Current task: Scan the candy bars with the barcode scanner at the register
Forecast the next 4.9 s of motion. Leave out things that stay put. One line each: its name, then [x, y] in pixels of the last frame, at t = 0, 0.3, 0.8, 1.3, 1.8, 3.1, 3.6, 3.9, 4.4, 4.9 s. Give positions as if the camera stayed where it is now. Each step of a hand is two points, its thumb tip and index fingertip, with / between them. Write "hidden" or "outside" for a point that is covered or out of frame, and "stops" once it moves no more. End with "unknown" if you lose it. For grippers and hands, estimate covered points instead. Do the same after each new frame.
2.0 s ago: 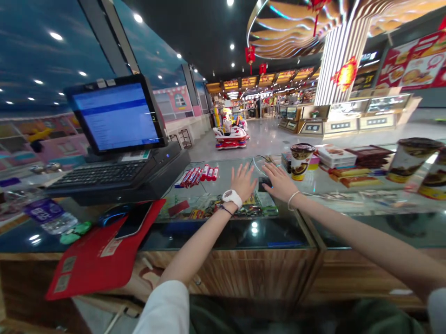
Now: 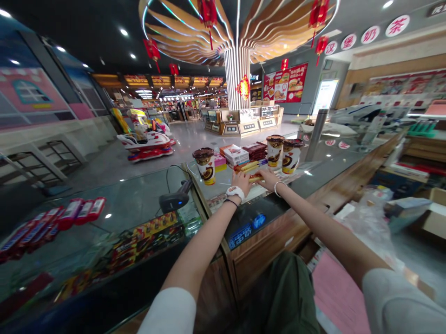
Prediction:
orange candy bar: [254, 178] [251, 179] [217, 178] [162, 191] [156, 193] [163, 193] [162, 196] [163, 198] [154, 191] [142, 195]
left hand: [251, 183]/[251, 178] [246, 184]/[247, 179] [214, 184]/[216, 174] [161, 195]/[162, 184] [150, 199]/[152, 188] [151, 201]/[167, 188] [151, 202]/[168, 191] [153, 202]/[165, 189] [137, 204]/[147, 189] [133, 207]/[139, 192]
right hand: [257, 181]/[255, 177] [254, 182]/[253, 179] [223, 183]/[221, 176] [173, 191]/[169, 186] [162, 195]/[163, 175] [172, 179]/[180, 182] [165, 190]/[172, 187] [167, 189]/[176, 188] [188, 193]/[176, 188] [193, 202]/[174, 199]

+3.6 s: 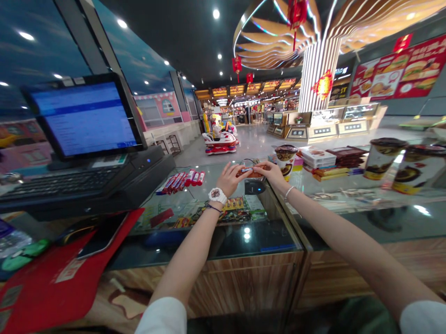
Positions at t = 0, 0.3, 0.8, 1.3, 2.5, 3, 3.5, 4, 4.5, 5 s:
black barcode scanner: [255, 186] [255, 186] [255, 186] [255, 186] [245, 166] [245, 166] [243, 179] [255, 186] stops
orange candy bar: [251, 173] [252, 174] [242, 168] [233, 169] [225, 169] [225, 169] [226, 168] [228, 169] [230, 170] [215, 171]
left hand: [238, 176]/[250, 171] [240, 177]/[249, 169] [228, 176]/[236, 166] [224, 177]/[229, 167] [220, 178]/[221, 167] [221, 178]/[222, 167] [220, 176]/[222, 167] [223, 178]/[224, 168] [228, 179]/[227, 168] [219, 178]/[214, 172]
right hand: [253, 168]/[255, 168] [254, 168]/[257, 170] [263, 178]/[254, 171] [264, 187]/[250, 181] [249, 175]/[254, 179] [249, 176]/[251, 178] [251, 184]/[243, 176] [266, 185]/[252, 181] [266, 184]/[252, 180] [228, 189]/[222, 173]

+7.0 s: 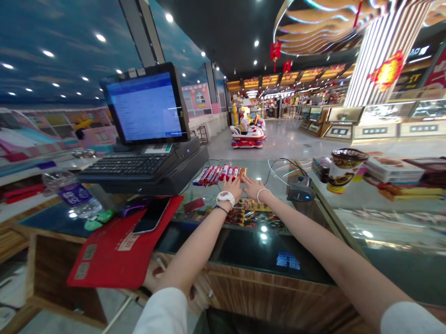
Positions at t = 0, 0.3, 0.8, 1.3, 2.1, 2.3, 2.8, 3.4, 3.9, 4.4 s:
orange candy bar: [402, 190] [402, 190] [402, 190] [402, 190] [402, 190] [402, 190] [406, 177] [408, 178] [402, 181] [355, 178]
left hand: [240, 189]/[242, 180] [240, 188]/[242, 180] [239, 189]/[241, 178] [268, 189]/[267, 176] [377, 209]/[381, 195] [392, 204]/[394, 188] [398, 189]/[401, 173] [395, 180]/[407, 177] [388, 182]/[395, 176] [344, 185]/[348, 177]
right hand: [244, 188]/[240, 178] [244, 188]/[240, 178] [246, 190]/[242, 175] [272, 191]/[264, 171] [396, 206]/[386, 179] [416, 199]/[405, 175] [418, 188]/[406, 170] [414, 185]/[405, 178] [405, 185]/[397, 179] [358, 184]/[349, 179]

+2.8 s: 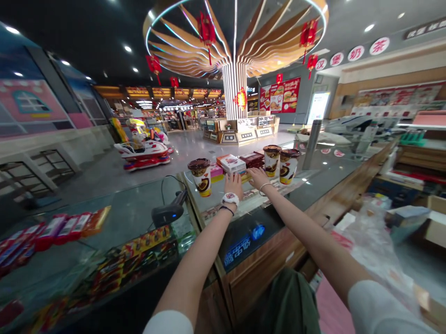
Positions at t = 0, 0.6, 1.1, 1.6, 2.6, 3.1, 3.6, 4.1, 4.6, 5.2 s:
orange candy bar: [243, 176] [245, 177] [239, 181] [208, 193] [148, 210] [152, 212] [154, 209] [156, 209] [154, 211] [158, 209]
left hand: [242, 186]/[241, 175] [240, 180]/[245, 176] [233, 185]/[236, 178] [203, 201]/[205, 192] [141, 218]/[150, 209] [144, 220]/[151, 205] [140, 221]/[151, 206] [143, 218]/[157, 205] stops
right hand: [251, 181]/[245, 171] [250, 179]/[246, 176] [243, 183]/[239, 180] [214, 195]/[209, 193] [156, 213]/[147, 208] [160, 213]/[151, 206] [166, 195]/[169, 195] [161, 197]/[171, 198] [156, 202]/[167, 199] [162, 197]/[170, 196]

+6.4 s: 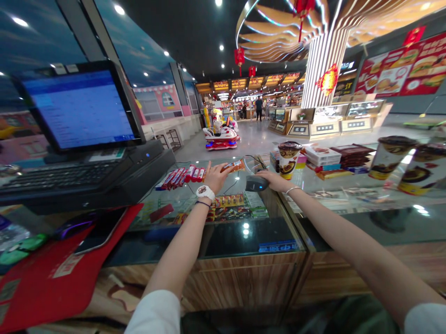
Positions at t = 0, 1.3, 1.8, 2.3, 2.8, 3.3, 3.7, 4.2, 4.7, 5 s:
black barcode scanner: [256, 183] [242, 166] [242, 166] [242, 179] [256, 184] [253, 183] stops
orange candy bar: [235, 167] [224, 165] [224, 165] [226, 165] [229, 165] [231, 167] [228, 175] [208, 177] [215, 170] [217, 174]
left hand: [225, 174]/[233, 167] [219, 175]/[223, 166] [219, 175]/[222, 166] [220, 174]/[224, 166] [224, 174]/[227, 166] [227, 175]/[229, 167] [228, 181]/[225, 176] [211, 184]/[205, 182] [211, 178]/[214, 172] [213, 180]/[218, 176]
right hand: [264, 183]/[251, 179] [246, 176]/[247, 175] [247, 176]/[247, 174] [253, 183]/[244, 175] [265, 183]/[251, 179] [265, 180]/[251, 176] [236, 185]/[234, 177] [207, 197]/[209, 182] [213, 183]/[212, 167] [215, 182]/[214, 175]

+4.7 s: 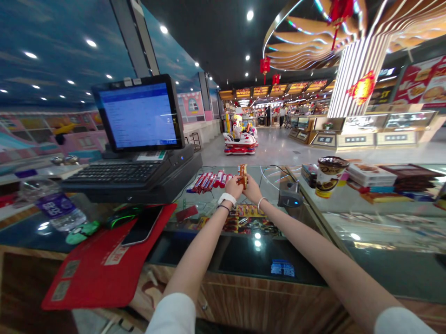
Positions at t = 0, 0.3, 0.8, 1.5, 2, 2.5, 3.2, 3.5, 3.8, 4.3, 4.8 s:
left hand: [240, 184]/[243, 178] [241, 186]/[246, 182] [236, 191]/[240, 186] [234, 190]/[239, 184] [246, 188]/[249, 177] [306, 201]/[311, 192] [376, 201]/[381, 193] [379, 197]/[384, 188] [377, 193]/[379, 184] [378, 194]/[381, 192] [380, 197]/[379, 192]
right hand: [241, 189]/[241, 173] [243, 188]/[241, 181] [244, 190]/[241, 185] [243, 191]/[241, 181] [258, 194]/[251, 178] [324, 200]/[315, 183] [392, 194]/[383, 176] [392, 192]/[380, 174] [387, 196]/[378, 179] [398, 198]/[384, 187] [394, 201]/[390, 190]

